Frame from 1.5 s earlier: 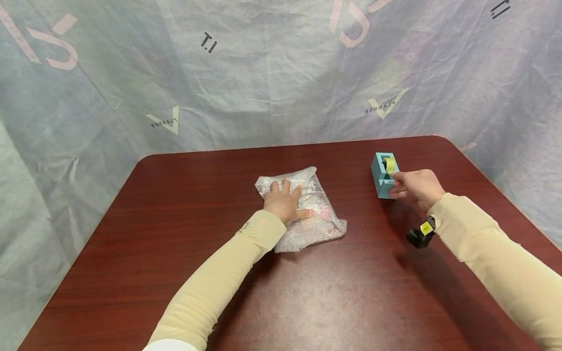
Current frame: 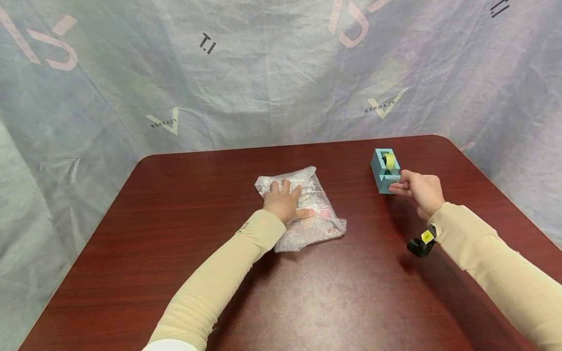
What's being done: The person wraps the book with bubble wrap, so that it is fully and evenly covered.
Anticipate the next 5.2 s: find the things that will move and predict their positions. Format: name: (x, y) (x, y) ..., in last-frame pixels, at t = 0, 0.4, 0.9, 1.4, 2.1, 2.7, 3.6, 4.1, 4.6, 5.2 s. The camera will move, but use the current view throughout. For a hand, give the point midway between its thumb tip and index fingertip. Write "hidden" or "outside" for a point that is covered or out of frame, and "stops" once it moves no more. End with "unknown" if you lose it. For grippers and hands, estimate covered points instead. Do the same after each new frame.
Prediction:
strip of clear tape: hidden hidden (400, 180) (394, 192) (382, 198) (388, 203) (351, 189) (319, 177) (296, 164) (293, 175)
right hand: (402, 181) (411, 185) (416, 191) (401, 201) (377, 207) (391, 208) (351, 186) (319, 173) (296, 157) (293, 170)

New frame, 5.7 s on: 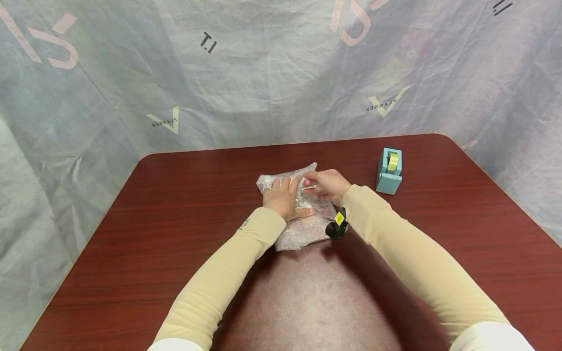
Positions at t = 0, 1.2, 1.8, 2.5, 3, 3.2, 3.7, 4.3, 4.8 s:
strip of clear tape: (303, 182) (302, 172) (298, 168) (292, 174) (293, 176) (297, 180) (299, 183) (303, 187) (304, 187)
right hand: (304, 178) (304, 167) (301, 157) (297, 162) (301, 165) (301, 169) (304, 176) (308, 180) (309, 181)

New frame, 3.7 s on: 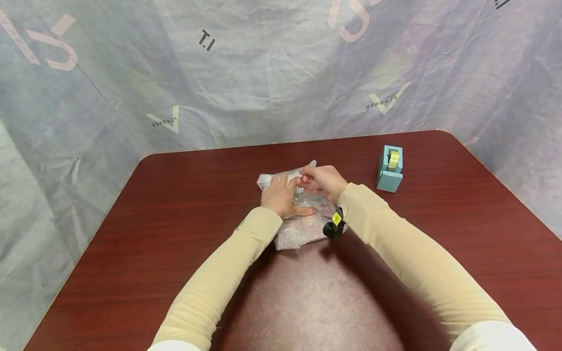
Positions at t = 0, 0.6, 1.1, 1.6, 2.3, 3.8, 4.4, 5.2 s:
strip of clear tape: (299, 181) (303, 185) (303, 185) (307, 191) (304, 199) stops
right hand: (303, 174) (308, 178) (309, 179) (311, 188) (307, 201) (314, 213) (313, 202) (308, 201)

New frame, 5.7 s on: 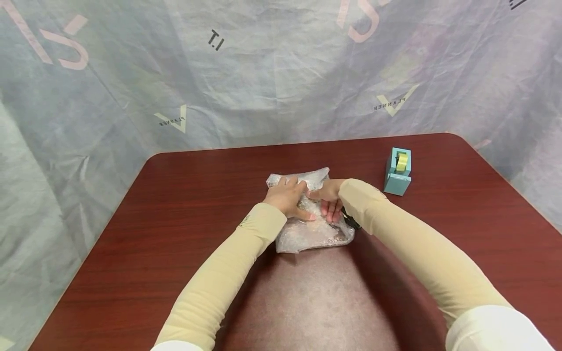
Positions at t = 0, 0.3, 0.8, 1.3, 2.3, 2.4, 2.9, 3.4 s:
left hand: (310, 207) (310, 207) (310, 205) (311, 204) (311, 198) (310, 197) (303, 192) (290, 185)
right hand: (316, 204) (316, 206) (314, 211) (317, 213) (319, 213) (319, 212) (320, 205) (326, 189)

